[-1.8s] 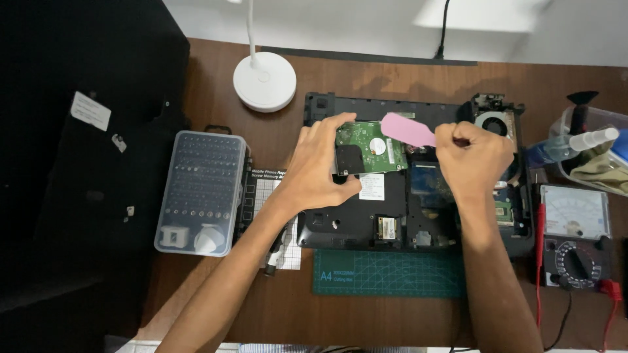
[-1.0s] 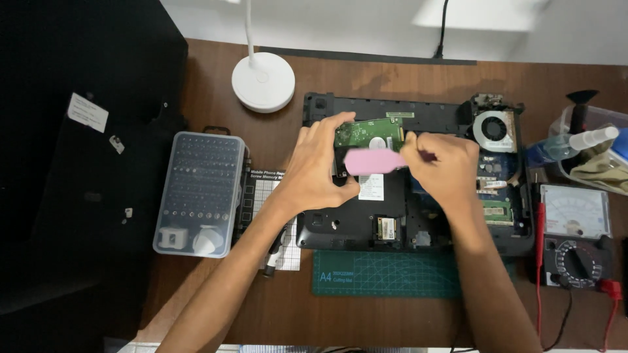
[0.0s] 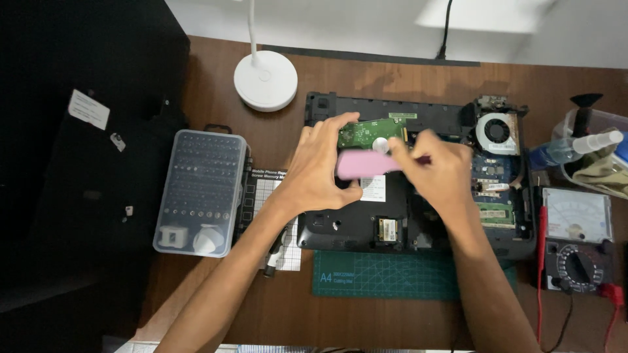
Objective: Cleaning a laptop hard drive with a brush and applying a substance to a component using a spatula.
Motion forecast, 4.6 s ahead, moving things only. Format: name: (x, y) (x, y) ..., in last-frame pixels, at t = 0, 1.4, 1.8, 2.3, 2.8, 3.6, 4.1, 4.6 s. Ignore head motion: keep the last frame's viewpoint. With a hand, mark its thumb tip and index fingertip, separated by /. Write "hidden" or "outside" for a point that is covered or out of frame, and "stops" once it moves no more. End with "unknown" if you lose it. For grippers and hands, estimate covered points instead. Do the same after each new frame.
laptop hard drive with green circuit board: (371, 145) (370, 149) (371, 153) (369, 152) (372, 155) (376, 151) (367, 159) (370, 158)
pink brush: (381, 163) (407, 149) (397, 149) (383, 151) (385, 150) (393, 156) (388, 145) (384, 149)
left hand: (350, 186)/(358, 115) (347, 183)/(357, 115) (340, 183)/(353, 113) (342, 184)/(350, 108) (351, 193)/(359, 115) (370, 169)/(358, 129) (325, 130)/(353, 130) (327, 123)/(353, 132)
right hand: (388, 144)/(419, 164) (444, 122)/(451, 155) (411, 130)/(434, 155) (386, 151)/(403, 149) (397, 152)/(405, 151) (403, 145)/(413, 155) (400, 142)/(413, 159) (392, 146)/(410, 161)

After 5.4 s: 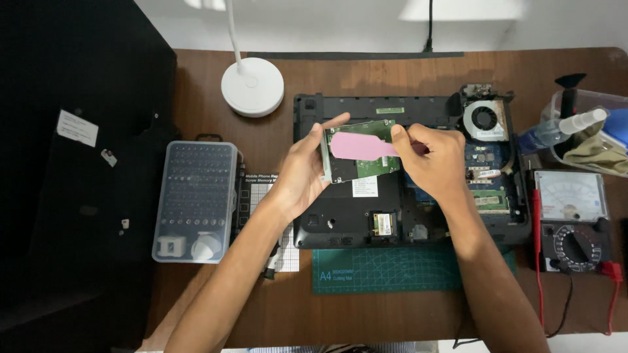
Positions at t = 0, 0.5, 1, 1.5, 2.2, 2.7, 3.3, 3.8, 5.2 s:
pink brush: (374, 148) (377, 145) (376, 149) (374, 149) (373, 149) (374, 146) (388, 143) (379, 159) (387, 145)
left hand: (318, 126)/(345, 114) (323, 124)/(350, 113) (321, 126)/(351, 118) (324, 130)/(350, 120) (329, 132)/(351, 122) (323, 128)/(348, 121) (328, 144)/(319, 109) (336, 147)/(344, 116) (329, 132)/(344, 117)
right hand: (399, 122)/(411, 158) (402, 120)/(415, 158) (399, 121)/(415, 161) (389, 130)/(410, 159) (388, 130)/(405, 158) (385, 133)/(410, 163) (413, 121)/(422, 145) (396, 126)/(407, 153) (402, 124)/(418, 158)

